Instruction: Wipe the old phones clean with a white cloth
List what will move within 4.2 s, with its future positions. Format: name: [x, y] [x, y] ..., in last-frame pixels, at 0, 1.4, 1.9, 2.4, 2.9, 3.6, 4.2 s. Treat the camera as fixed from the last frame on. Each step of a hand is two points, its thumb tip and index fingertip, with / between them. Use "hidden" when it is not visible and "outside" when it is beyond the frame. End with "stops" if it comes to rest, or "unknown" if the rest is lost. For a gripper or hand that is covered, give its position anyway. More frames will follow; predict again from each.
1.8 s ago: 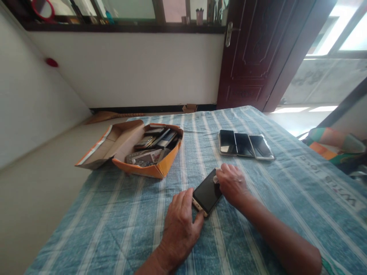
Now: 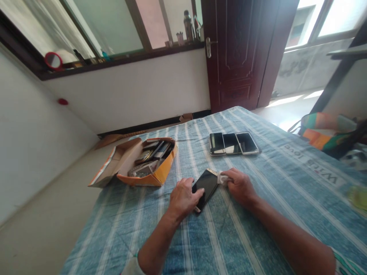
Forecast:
gold-edged smartphone with black screen: [206, 188] [214, 192] [211, 197] [215, 186] [214, 196] [214, 188] [218, 180]
white cloth: [222, 180] [228, 170] [222, 177] [204, 205] [225, 169] [212, 192] [210, 193]
left hand: [200, 189]/[196, 183] [203, 210]/[206, 207] [206, 211]/[209, 212] [208, 211]/[205, 220] [208, 211]/[209, 214] [207, 209]/[207, 215] [206, 210]/[204, 219]
right hand: [230, 180]/[220, 177] [235, 171]/[225, 167] [226, 182]/[216, 182] [207, 221]/[201, 220] [230, 173]/[222, 174] [210, 207]/[207, 206] [206, 215]/[204, 215]

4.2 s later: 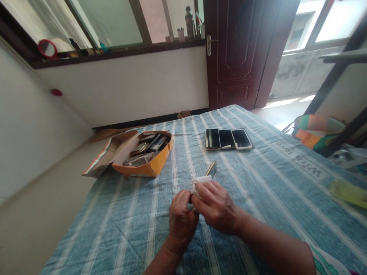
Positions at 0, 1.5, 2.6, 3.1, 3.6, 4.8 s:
gold-edged smartphone with black screen: [210, 171] [209, 173] [198, 186] [197, 181] [178, 201] [194, 182]
white cloth: [201, 182] [216, 159] [208, 171] [205, 167] [182, 181] [206, 169]
left hand: [198, 199]/[195, 206] [208, 173]/[207, 179] [196, 182]/[200, 184] [201, 179]/[202, 175] [181, 193]/[186, 189] [190, 186]/[191, 185]
right hand: [196, 201]/[195, 202] [220, 165]/[212, 164] [215, 178]/[203, 173] [212, 178]/[201, 173] [183, 201]/[174, 194] [209, 170]/[198, 165]

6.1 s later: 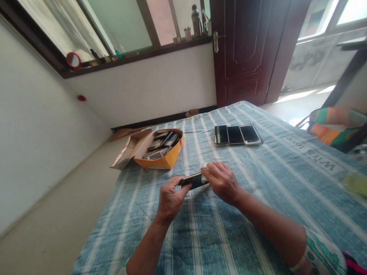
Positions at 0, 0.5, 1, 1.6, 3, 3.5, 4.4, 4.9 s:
gold-edged smartphone with black screen: [194, 181] [210, 173] [205, 174] [199, 180] [197, 159] [207, 155] [207, 153] [204, 155]
white cloth: [205, 173] [196, 175] [218, 162] [207, 171] [202, 154] [195, 156] [195, 154] [214, 142]
left hand: [190, 184]/[190, 183] [194, 182]/[196, 185] [197, 181]/[197, 183] [197, 183]/[198, 184] [197, 159]/[199, 159] [194, 160]/[196, 163] [194, 160]/[196, 161] [196, 159]/[197, 157]
right hand: [206, 174]/[201, 171] [197, 182]/[193, 179] [220, 163]/[215, 161] [209, 173]/[205, 172] [203, 153]/[201, 154] [197, 161]/[193, 160] [197, 159]/[193, 157] [218, 144]/[213, 143]

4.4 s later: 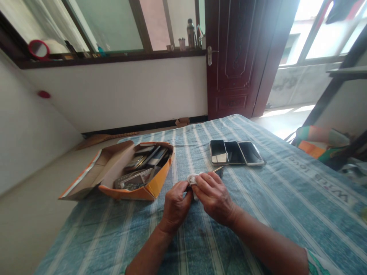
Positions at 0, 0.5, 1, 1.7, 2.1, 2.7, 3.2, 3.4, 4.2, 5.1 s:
gold-edged smartphone with black screen: [208, 179] [203, 181] [192, 185] [201, 179] [196, 183] [201, 180] [201, 180] [196, 183] [201, 177] [200, 177]
white cloth: [193, 182] [217, 165] [197, 176] [217, 163] [205, 168] [217, 163] [216, 164] [203, 168] [217, 162] [211, 164]
left hand: [190, 188]/[193, 190] [192, 186]/[193, 184] [192, 187]/[194, 185] [191, 186]/[192, 184] [192, 186]/[193, 183] [191, 185]/[192, 183] [192, 185]/[193, 184] [192, 185]/[193, 183] [189, 183]/[190, 181] [194, 181]/[195, 179]
right hand: [196, 190]/[190, 187] [222, 167]/[214, 164] [203, 182]/[195, 181] [219, 166]/[215, 160] [211, 173]/[202, 171] [222, 165]/[213, 162] [222, 167]/[212, 162] [209, 175]/[200, 172] [218, 165]/[215, 159] [218, 168]/[208, 163]

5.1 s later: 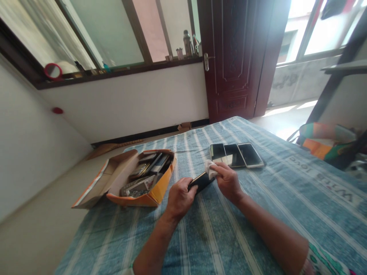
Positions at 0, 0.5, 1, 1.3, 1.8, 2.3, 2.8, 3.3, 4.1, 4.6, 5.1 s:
gold-edged smartphone with black screen: [201, 182] [207, 176] [203, 170] [199, 170] [198, 174] [198, 173] [195, 173] [199, 172] [192, 172] [189, 175] [188, 176]
white cloth: [210, 169] [214, 170] [223, 158] [210, 152] [204, 158] [209, 153] [209, 163] [210, 159] [202, 170] [196, 166] [194, 169]
left hand: [195, 186]/[196, 184] [202, 178]/[202, 181] [201, 169]/[202, 171] [198, 169]/[198, 167] [196, 168]/[197, 168] [194, 168]/[195, 168] [193, 167]/[193, 167] [194, 167]/[195, 164] [186, 170]/[188, 167] [184, 174]/[185, 170] unknown
right hand: [218, 173]/[208, 168] [218, 174]/[211, 172] [225, 161]/[222, 156] [218, 157]/[210, 150] [212, 161]/[201, 158] [218, 157]/[209, 153] [214, 165]/[206, 164] [209, 162]/[204, 156] [209, 173]/[199, 169] [204, 173]/[193, 167] [202, 171]/[196, 170]

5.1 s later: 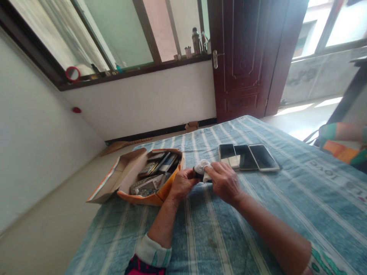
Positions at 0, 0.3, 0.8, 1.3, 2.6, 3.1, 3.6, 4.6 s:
gold-edged smartphone with black screen: [196, 176] [195, 177] [196, 175] [198, 175] [210, 175] [209, 181] [198, 196] [202, 195]
white cloth: [202, 170] [202, 173] [202, 173] [201, 171] [222, 158] [221, 161] [202, 183] [214, 182]
right hand: [212, 172]/[205, 170] [208, 176]/[204, 176] [210, 174]/[204, 173] [208, 174]/[203, 171] [229, 164]/[221, 159] [231, 164]/[222, 161] [207, 188]/[207, 193] [217, 191]/[211, 189]

